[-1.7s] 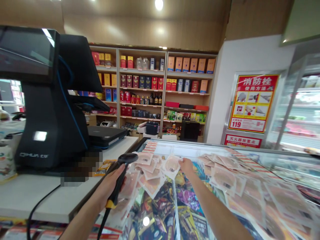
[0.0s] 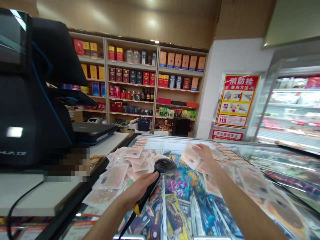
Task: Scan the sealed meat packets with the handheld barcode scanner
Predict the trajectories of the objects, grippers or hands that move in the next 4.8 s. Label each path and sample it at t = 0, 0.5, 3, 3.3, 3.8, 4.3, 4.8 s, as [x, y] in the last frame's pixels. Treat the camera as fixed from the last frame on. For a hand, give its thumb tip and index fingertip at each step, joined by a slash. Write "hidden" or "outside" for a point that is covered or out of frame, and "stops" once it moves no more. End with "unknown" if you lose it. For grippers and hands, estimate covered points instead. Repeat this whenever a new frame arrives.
black and yellow handheld barcode scanner: [157, 177] [160, 179] [149, 175] [149, 176] [144, 173] [143, 172] [140, 166]
sealed clear packet of pink meat: [191, 155] [190, 155] hidden hidden hidden [184, 162] [167, 164]
left hand: [158, 171]/[159, 183] [159, 176]/[161, 186] [148, 169]/[152, 181] [149, 170]/[151, 182] [145, 168]/[149, 176] [143, 167]/[147, 176] [140, 159]/[143, 169]

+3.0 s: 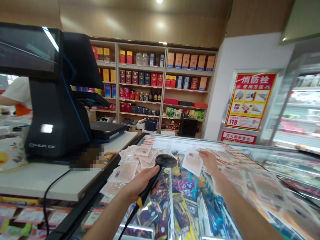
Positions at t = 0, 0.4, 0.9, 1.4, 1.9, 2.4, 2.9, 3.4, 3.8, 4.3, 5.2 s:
black and yellow handheld barcode scanner: [158, 171] [158, 172] [155, 169] [153, 168] [150, 162] [173, 157] [198, 160] [256, 166] [260, 170] [246, 171] [223, 171]
sealed clear packet of pink meat: hidden hidden hidden [192, 162] [175, 163] [180, 167] [176, 168] [166, 160] [168, 163] stops
sealed clear packet of pink meat: hidden hidden hidden hidden hidden hidden hidden hidden [210, 167] [200, 162] hidden
left hand: [158, 165]/[162, 177] [159, 166]/[160, 178] [155, 164]/[159, 172] [154, 163]/[157, 173] [150, 156]/[153, 166] [176, 156]/[176, 162] [192, 162]/[191, 155] [172, 163]/[173, 159] [236, 179]/[223, 169] [196, 160]/[197, 161] unknown

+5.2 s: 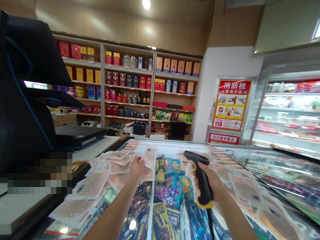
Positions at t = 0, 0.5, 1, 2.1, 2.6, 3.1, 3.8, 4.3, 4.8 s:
black and yellow handheld barcode scanner: [201, 176] [225, 177] [237, 181] [221, 185] [196, 186] [200, 182] [219, 185] [227, 189] [213, 190]
sealed clear packet of pink meat: hidden [192, 170] [193, 172] [177, 174] [157, 160] [148, 164] [134, 169] [130, 172] [130, 172]
sealed clear packet of pink meat: hidden hidden hidden [187, 184] [187, 184] [187, 184] [187, 184] [191, 180] [168, 173]
right hand: [198, 165]/[194, 168] [220, 166]/[219, 169] [232, 170]/[231, 173] [217, 173]/[213, 176] [193, 172]/[189, 178] [196, 169]/[193, 173] [213, 172]/[213, 177] [221, 176]/[220, 182] [209, 176]/[205, 180]

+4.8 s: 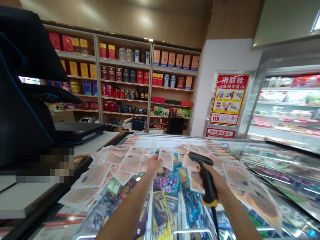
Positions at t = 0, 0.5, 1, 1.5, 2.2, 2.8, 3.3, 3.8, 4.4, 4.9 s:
black and yellow handheld barcode scanner: [206, 177] [185, 174] [186, 171] [204, 173] [235, 181] [224, 180] [188, 174] [202, 175] [217, 177] [243, 183]
sealed clear packet of pink meat: [166, 163] [149, 158] [128, 159] [121, 162] [122, 163] [122, 163] [122, 163] hidden hidden hidden
sealed clear packet of pink meat: [196, 181] [196, 181] [196, 181] [196, 181] [199, 180] [182, 165] [158, 161] [135, 158] [123, 163] [124, 164]
right hand: [203, 165]/[199, 168] [182, 162]/[179, 169] [182, 159]/[181, 166] [200, 162]/[200, 166] [230, 169]/[228, 173] [220, 168]/[217, 172] [185, 162]/[181, 166] unknown

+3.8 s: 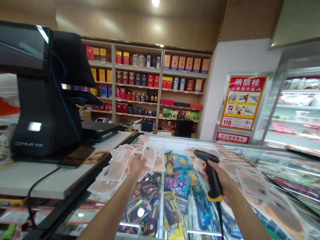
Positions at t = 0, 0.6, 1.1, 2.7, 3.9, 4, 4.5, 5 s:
black and yellow handheld barcode scanner: [215, 178] [231, 181] [260, 190] [204, 183] [241, 177] [246, 178] [235, 178] [223, 174]
sealed clear packet of pink meat: [149, 157] [139, 160] stops
sealed clear packet of pink meat: hidden [204, 166] [204, 166] [165, 150] [146, 155] stops
sealed clear packet of pink meat: hidden hidden hidden hidden [204, 165] [204, 165] [205, 165] [191, 156]
left hand: [144, 160]/[145, 158] [135, 161]/[133, 155] [206, 181]/[202, 171] [158, 151]/[156, 149] [172, 154]/[170, 149] [182, 158]/[179, 154] [196, 161]/[193, 159] [186, 154]/[184, 152]

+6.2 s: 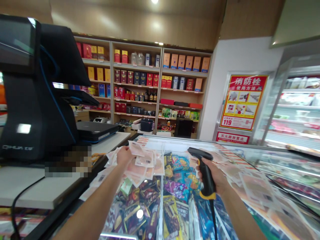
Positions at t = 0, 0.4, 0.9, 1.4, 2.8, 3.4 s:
black and yellow handheld barcode scanner: [205, 171] [219, 174] [229, 176] [233, 177] [215, 180] [205, 179]
sealed clear packet of pink meat: [206, 171] [206, 171] [206, 171] [207, 171] [176, 156] [164, 155]
left hand: [130, 150]/[131, 149] [131, 146]/[126, 143] [193, 169]/[187, 164] [204, 178]/[196, 168] [170, 158]/[167, 157] [160, 156]/[158, 154]
right hand: [202, 160]/[198, 163] [215, 163]/[213, 166] [223, 165]/[223, 169] [228, 166]/[228, 171] [212, 168]/[208, 171] [201, 166]/[197, 173]

